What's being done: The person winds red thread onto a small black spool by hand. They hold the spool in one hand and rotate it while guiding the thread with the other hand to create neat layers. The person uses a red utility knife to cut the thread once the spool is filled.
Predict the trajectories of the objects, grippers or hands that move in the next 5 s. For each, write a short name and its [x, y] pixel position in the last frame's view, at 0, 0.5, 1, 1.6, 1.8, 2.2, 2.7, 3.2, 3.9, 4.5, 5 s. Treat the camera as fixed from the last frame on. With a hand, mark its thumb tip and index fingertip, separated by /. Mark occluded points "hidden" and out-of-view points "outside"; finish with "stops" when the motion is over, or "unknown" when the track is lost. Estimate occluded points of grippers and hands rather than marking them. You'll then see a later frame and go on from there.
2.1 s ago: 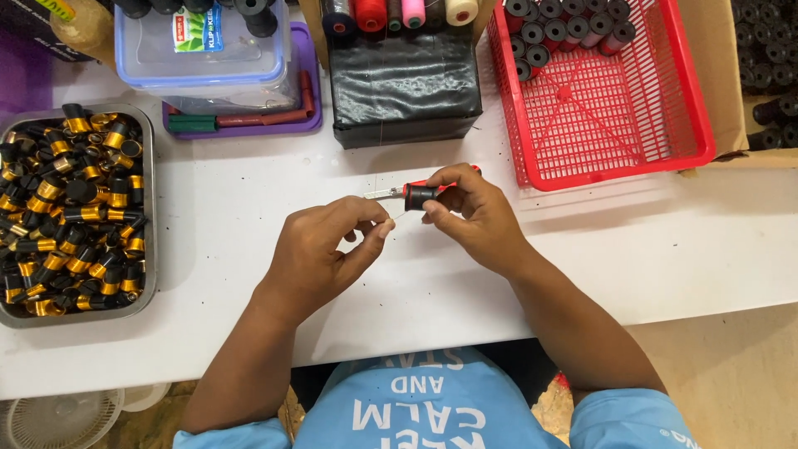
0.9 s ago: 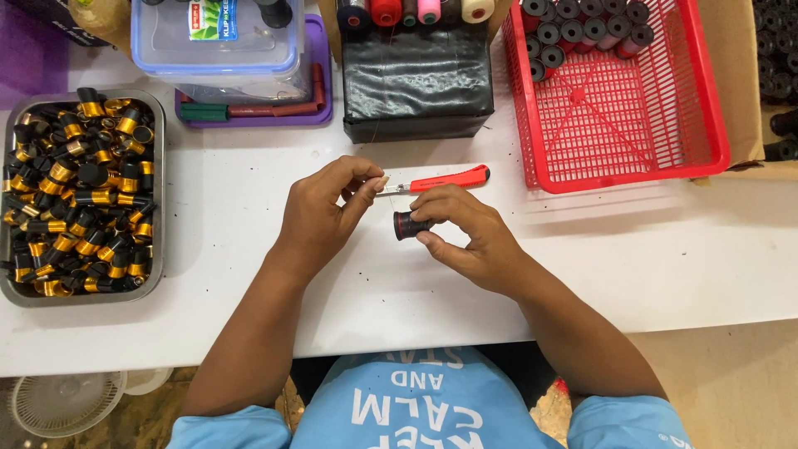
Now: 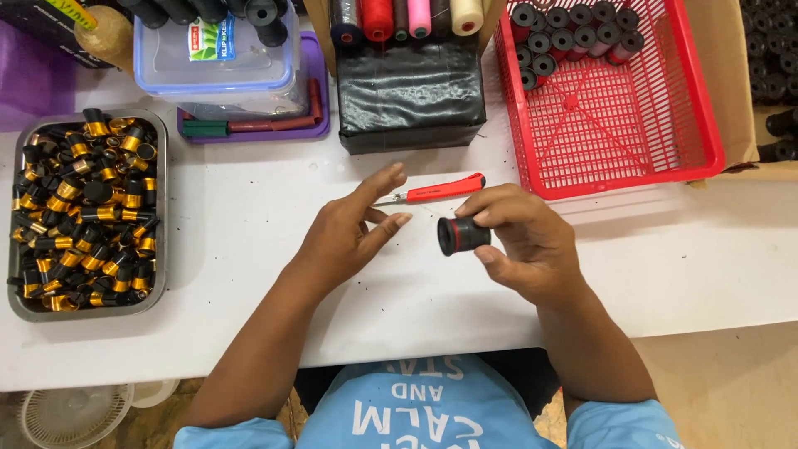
small black spool with red thread: [464, 234] [503, 162] [447, 189] [407, 237] [408, 241] [422, 243] [491, 220] [496, 161] [409, 227] [430, 234] [508, 170]
left hand: [401, 216]/[401, 170] [421, 264]/[433, 245] [400, 241]/[400, 241] [368, 190]/[368, 191] [371, 187]/[372, 188] [382, 195]/[382, 196] [409, 223]/[412, 181] [421, 256]/[428, 250] [369, 200]/[372, 204] [384, 193]/[384, 194] [417, 242]/[424, 214]
right hand: [478, 250]/[479, 220] [520, 170]/[525, 148] [458, 197]/[458, 173] [417, 249]/[412, 220] [421, 253]/[414, 227] [438, 257]/[431, 229] [510, 236]/[513, 202] [510, 176]/[516, 152] [419, 241]/[413, 214] [446, 244]/[436, 219] [530, 183]/[529, 155]

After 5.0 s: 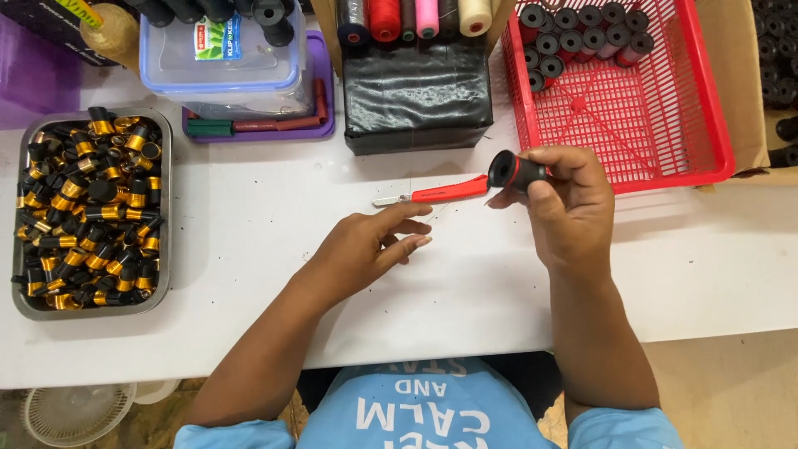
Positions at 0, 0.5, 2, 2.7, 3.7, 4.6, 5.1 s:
small black spool with red thread: [515, 172] [481, 168] [466, 228] [470, 174] [425, 235] [508, 163] [464, 181]
left hand: [421, 244]/[429, 216] [422, 261]/[426, 259] [403, 209]/[407, 209] [419, 256]/[424, 250] [387, 196]/[383, 198] [430, 274]/[440, 247] [410, 260]/[414, 258]
right hand: [537, 186]/[536, 157] [492, 178]/[496, 156] [479, 238]/[474, 208] [481, 188]/[484, 164] [440, 250]/[430, 221] [526, 172]/[530, 147] [475, 193]/[477, 167]

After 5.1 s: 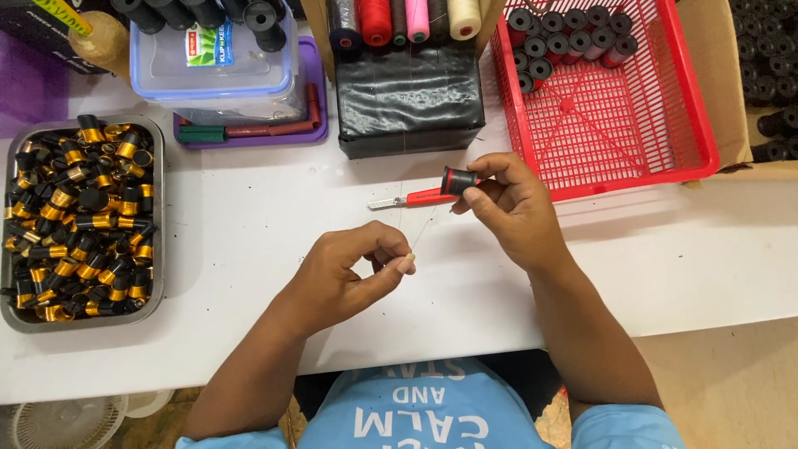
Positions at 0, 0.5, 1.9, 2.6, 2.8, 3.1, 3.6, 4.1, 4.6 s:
small black spool with red thread: [459, 182] [414, 223] [445, 229] [499, 167] [491, 164] [461, 178] [405, 233] stops
left hand: [408, 261]/[412, 259] [372, 212]/[370, 213] [390, 204]/[392, 203] [414, 253]/[422, 232] [417, 258]/[422, 251] [410, 255]/[412, 253] [369, 199]/[369, 202] [370, 192]/[370, 192] [372, 191]/[374, 191]
right hand: [470, 194]/[472, 169] [424, 234]/[414, 213] [463, 243]/[458, 213] [523, 170]/[519, 150] [513, 165]/[506, 149] [474, 180]/[474, 164] [417, 246]/[410, 224] [419, 248]/[412, 224] [424, 243]/[416, 221]

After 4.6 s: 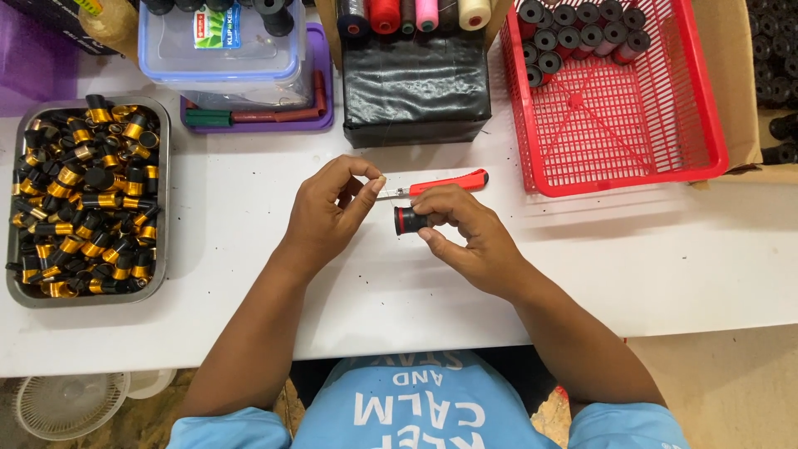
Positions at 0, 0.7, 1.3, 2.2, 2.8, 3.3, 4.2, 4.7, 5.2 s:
small black spool with red thread: [411, 220] [415, 224] [497, 188] [420, 211] [414, 238] [430, 236] [518, 156] [460, 172] [413, 216]
left hand: [375, 180]/[378, 179] [384, 188]/[386, 190] [415, 234]/[420, 190] [379, 216]/[380, 215] [376, 186]/[375, 188] [388, 186]/[386, 187] [426, 247]/[436, 231] [410, 247]/[415, 244] [376, 204]/[375, 207]
right hand: [426, 233]/[418, 210] [427, 238]/[422, 212] [515, 203]/[517, 174] [430, 223]/[427, 199] [428, 251]/[419, 225] [446, 251]/[438, 222] [542, 165]/[542, 143] [475, 180]/[474, 160] [426, 225]/[418, 207]

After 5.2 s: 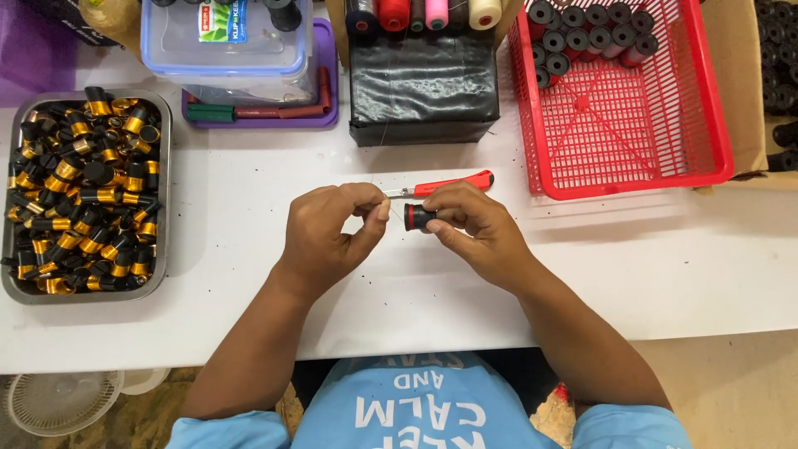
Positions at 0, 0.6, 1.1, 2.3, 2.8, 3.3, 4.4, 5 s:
small black spool with red thread: [420, 217] [418, 233] [455, 245] [462, 182] [421, 221] [421, 236] [519, 163] [437, 200]
left hand: [386, 204]/[384, 208] [383, 181]/[381, 184] [408, 196]/[408, 196] [412, 255]/[416, 256] [383, 200]/[383, 202] [383, 181]/[383, 182] [428, 243]/[438, 224] [400, 231]/[402, 229]
right hand: [433, 226]/[425, 208] [428, 250]/[423, 221] [476, 256]/[469, 228] [475, 192]/[476, 170] [434, 233]/[428, 207] [434, 248]/[428, 220] [538, 173]/[542, 150] [447, 211]/[446, 186]

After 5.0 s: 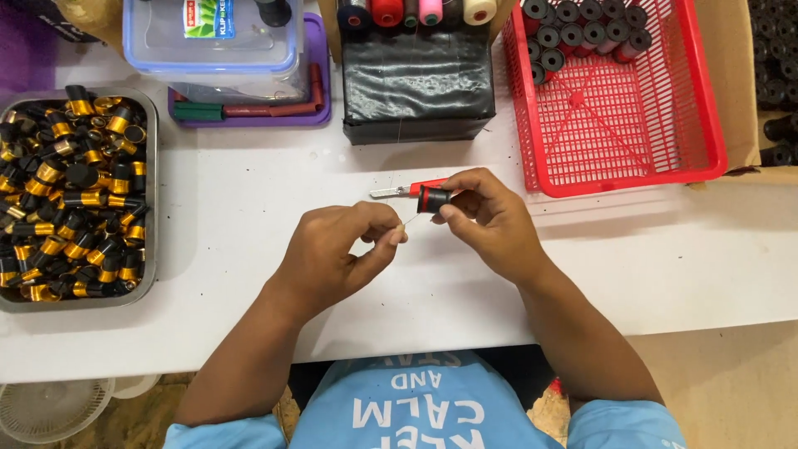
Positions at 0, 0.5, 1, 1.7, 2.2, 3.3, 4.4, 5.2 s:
small black spool with red thread: [434, 200] [412, 230] [418, 239] [512, 187] [480, 169] [418, 235] [498, 162] [410, 233]
left hand: [398, 232]/[400, 230] [381, 192]/[377, 193] [388, 183]/[384, 187] [418, 226]/[423, 179] [421, 253]/[428, 251] [391, 191]/[391, 191] [426, 273]/[437, 257] [373, 200]/[373, 206]
right hand: [444, 210]/[443, 184] [423, 245]/[417, 218] [429, 255]/[423, 227] [525, 204]/[532, 176] [495, 180]/[497, 159] [432, 246]/[424, 226] [515, 168]/[517, 150] [420, 244]/[416, 219]

